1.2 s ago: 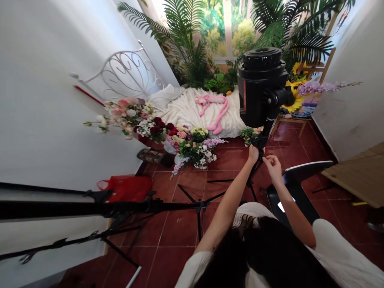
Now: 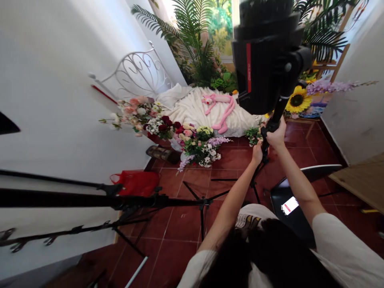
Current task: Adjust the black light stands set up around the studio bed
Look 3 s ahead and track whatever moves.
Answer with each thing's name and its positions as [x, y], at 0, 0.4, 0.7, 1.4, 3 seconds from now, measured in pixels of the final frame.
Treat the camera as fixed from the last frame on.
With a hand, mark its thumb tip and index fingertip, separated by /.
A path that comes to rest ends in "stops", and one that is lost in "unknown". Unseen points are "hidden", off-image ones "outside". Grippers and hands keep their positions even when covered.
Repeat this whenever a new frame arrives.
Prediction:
right hand: [258, 124]/[266, 116] [257, 118]/[266, 109] [268, 138]/[275, 129] [266, 158]/[272, 168] [261, 159]/[269, 167]

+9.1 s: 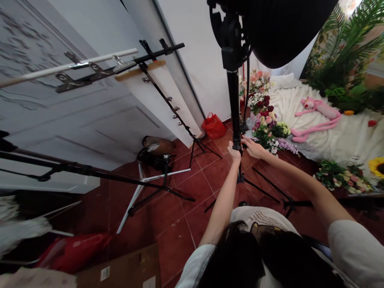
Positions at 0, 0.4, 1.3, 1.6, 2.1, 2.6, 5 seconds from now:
black light stand with dome reflector lamp: [236, 122] [235, 121] [235, 117] [234, 106] [234, 107] stops
right hand: [247, 148]/[240, 142] [247, 154]/[242, 145] [224, 137]/[230, 135] [223, 122]/[228, 121] [231, 138]/[233, 119] [244, 154]/[242, 144] [244, 141]/[248, 145]

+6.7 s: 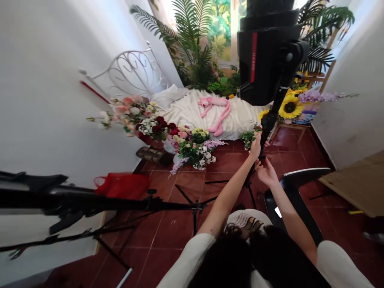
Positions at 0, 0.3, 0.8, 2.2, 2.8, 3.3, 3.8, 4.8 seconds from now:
black light stand with cylindrical LED lamp: [269, 122] [270, 123] [270, 123] [266, 135] [265, 137] stops
left hand: [258, 132]/[267, 142] [262, 138]/[266, 146] [264, 139]/[265, 147] [257, 140]/[260, 144] [260, 141]/[263, 148] stops
right hand: [263, 159]/[259, 157] [263, 156]/[262, 158] [260, 161]/[265, 162] [254, 136]/[260, 131] [262, 147]/[268, 142] [264, 165]/[269, 161] [265, 157]/[266, 162] [260, 160]/[266, 156]

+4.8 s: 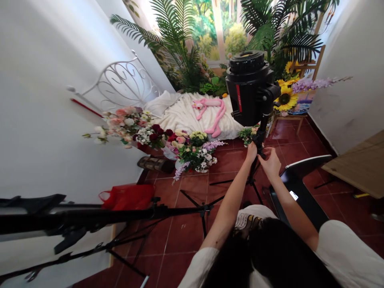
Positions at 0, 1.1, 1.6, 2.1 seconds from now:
left hand: [256, 137]/[261, 143] [251, 148]/[255, 149] [186, 215]/[190, 212] [128, 222]/[153, 204]
right hand: [258, 155]/[265, 150] [260, 152]/[266, 152] [244, 165]/[249, 165] [207, 181]/[211, 178]

